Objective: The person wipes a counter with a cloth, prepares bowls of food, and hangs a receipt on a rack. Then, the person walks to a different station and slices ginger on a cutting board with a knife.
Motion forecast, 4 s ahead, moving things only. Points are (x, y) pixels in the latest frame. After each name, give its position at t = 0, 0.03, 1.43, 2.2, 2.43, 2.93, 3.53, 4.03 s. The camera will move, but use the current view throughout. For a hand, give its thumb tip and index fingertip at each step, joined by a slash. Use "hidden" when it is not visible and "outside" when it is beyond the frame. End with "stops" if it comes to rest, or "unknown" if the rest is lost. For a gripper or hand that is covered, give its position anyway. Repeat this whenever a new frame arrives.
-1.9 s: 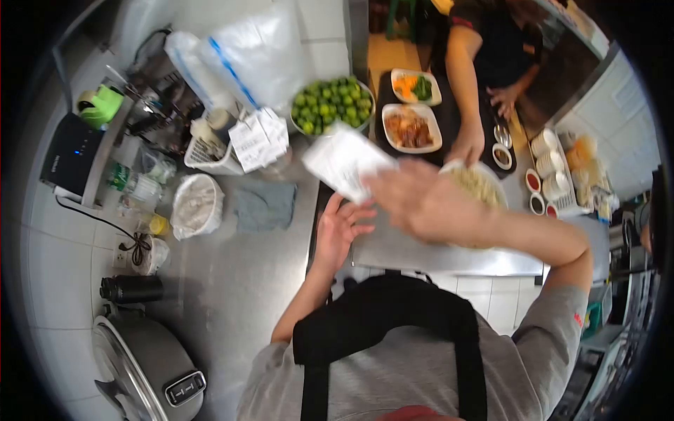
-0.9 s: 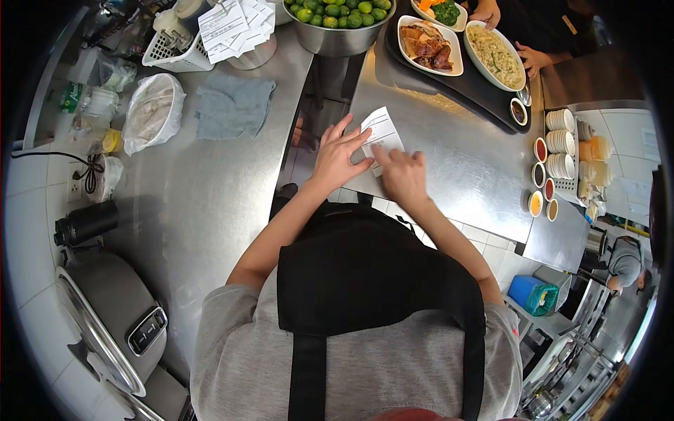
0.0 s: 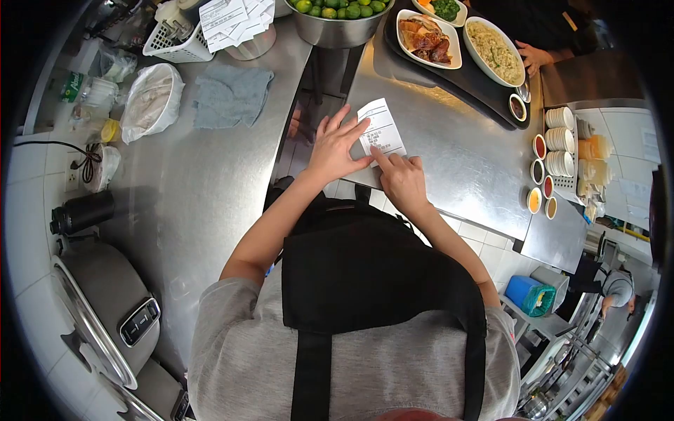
white paper receipt: (381, 129) (381, 130) (396, 137) (401, 137) (401, 137) (399, 137) (401, 138) (435, 40)
left hand: (367, 155)/(369, 118) (367, 155)/(369, 119) (387, 163)/(397, 124) (385, 163)/(389, 122) (387, 164)/(390, 122) (389, 164)/(390, 121) (386, 162)/(392, 121) (318, 130)/(307, 101)
right hand: (385, 168)/(375, 147) (386, 168)/(374, 147) (392, 179)/(392, 168) (398, 177)/(391, 157) (405, 173)/(396, 154) (420, 175)/(412, 152) (421, 171)/(421, 146) (465, 48)/(448, 28)

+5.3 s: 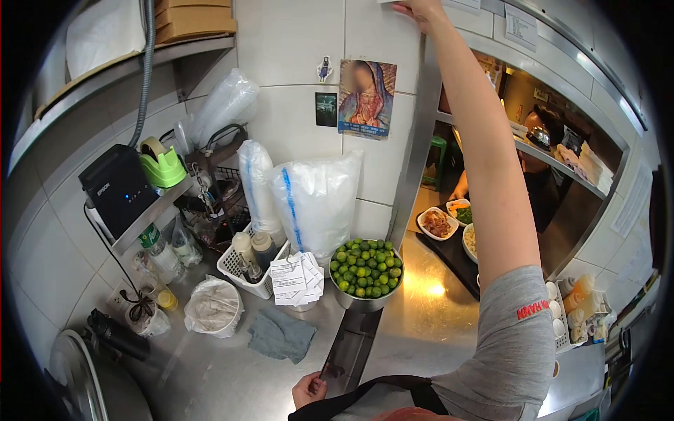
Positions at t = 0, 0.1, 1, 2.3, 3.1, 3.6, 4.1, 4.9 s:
left hand: (325, 380)/(320, 371) (324, 380)/(319, 371) (324, 379)/(318, 371) (323, 379)/(318, 369) (329, 392)/(331, 388) outside outside unknown
right hand: outside outside (434, 6)/outside (485, 8)/outside (388, 408)/(383, 393) outside outside unknown

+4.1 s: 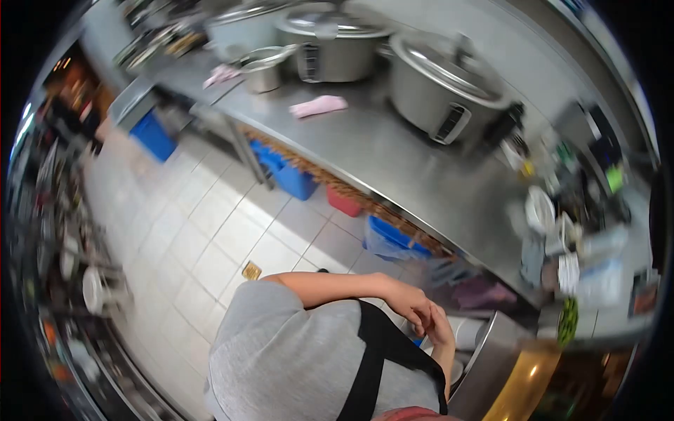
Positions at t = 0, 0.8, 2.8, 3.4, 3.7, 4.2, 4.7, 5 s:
left hand: (415, 326)/(426, 322) (176, 303)/(174, 305) (103, 198)/(104, 202) (101, 189)/(102, 192) (93, 175)/(94, 177) (93, 142)/(93, 144) (97, 139)/(97, 142) (110, 97)/(111, 95)
right hand: (428, 303)/(412, 299) (201, 235)/(202, 232) (142, 153)/(145, 153) (102, 145)/(104, 146) (124, 142)/(126, 143) (108, 124)/(111, 125) (132, 64)/(135, 59) (133, 64)/(138, 60)

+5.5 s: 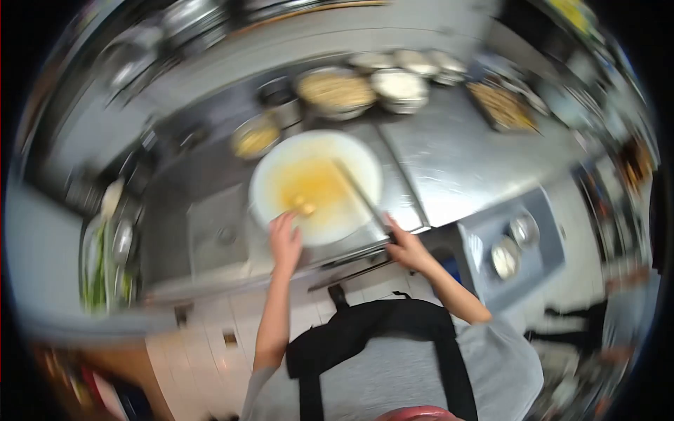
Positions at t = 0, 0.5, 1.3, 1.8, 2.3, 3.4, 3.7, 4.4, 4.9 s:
black-handled kitchen knife: (364, 200) (351, 199) (343, 183) (326, 190) (330, 203) (340, 200) (341, 199) (342, 203) (340, 207)
peeled piece of ginger: (302, 205) (304, 207) (305, 215) (305, 209) (311, 204) (321, 211) stops
left hand: (295, 228)/(294, 210) (304, 212)/(304, 199) (298, 217)/(298, 215) (299, 215)/(297, 207) (303, 212)/(299, 200) (313, 209)/(317, 196) (311, 216)/(310, 204) (316, 221)/(312, 207) (323, 215)/(316, 206)
right hand: (391, 243)/(385, 210) (371, 244)/(362, 212) (377, 222)/(365, 192) (370, 221)/(352, 194) (371, 233)/(352, 206) (378, 234)/(362, 205) (380, 235)/(365, 206) (383, 238)/(365, 211) (386, 240)/(368, 215)

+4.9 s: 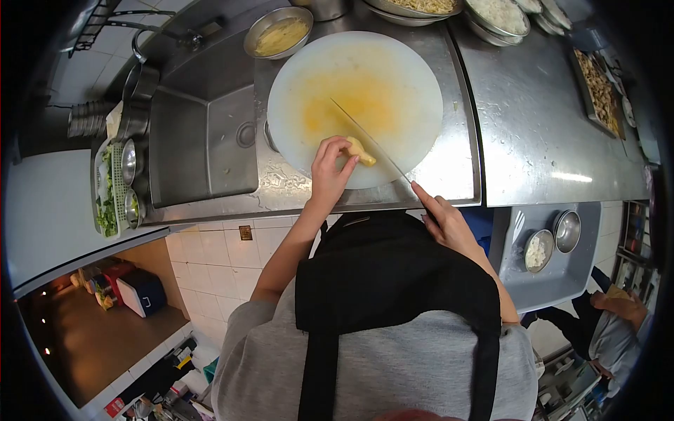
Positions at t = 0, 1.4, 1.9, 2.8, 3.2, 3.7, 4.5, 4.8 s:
black-handled kitchen knife: (381, 151) (396, 138) (390, 143) (406, 158) (412, 164) (409, 157) (402, 171) (402, 173)
peeled piece of ginger: (360, 152) (350, 135) (364, 135) (366, 141) (372, 139) (351, 130) (361, 130) (361, 131)
left hand: (357, 154)/(349, 142) (352, 147)/(338, 130) (362, 150)/(352, 135) (366, 151)/(364, 136) (365, 143)/(367, 127) (346, 127)/(344, 117) (364, 139)/(361, 127) (364, 141)/(361, 126)
right hand: (428, 215)/(417, 180) (425, 206)/(425, 168) (422, 210)/(419, 172) (443, 229)/(438, 191) (445, 235)/(444, 198) (444, 227)/(441, 191) (443, 247)/(436, 206) (436, 251)/(433, 209)

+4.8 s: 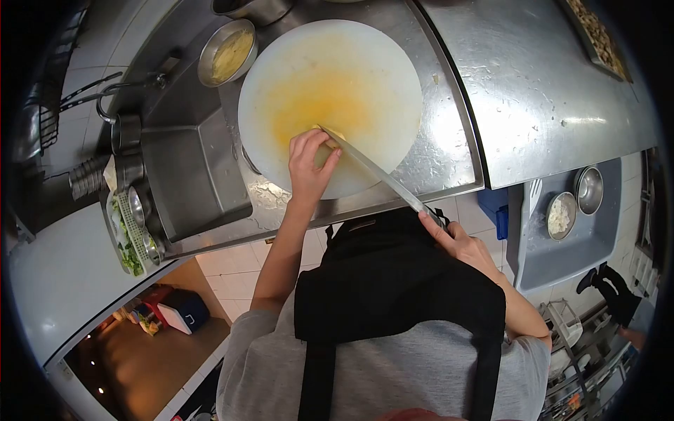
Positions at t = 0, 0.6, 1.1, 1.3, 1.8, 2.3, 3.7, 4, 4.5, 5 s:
black-handled kitchen knife: (383, 176) (380, 172) (380, 171) (364, 156) (376, 161) (374, 169) (368, 161) (367, 165) (357, 155) (348, 151)
right hand: (434, 254)/(423, 211) (437, 249)/(423, 204) (441, 238)/(421, 199) (430, 219)/(408, 182) (437, 226)/(417, 191) (433, 242)/(417, 199) (429, 228)/(406, 189) (429, 242)/(409, 196) (424, 221)/(400, 184) (414, 211)/(390, 177)

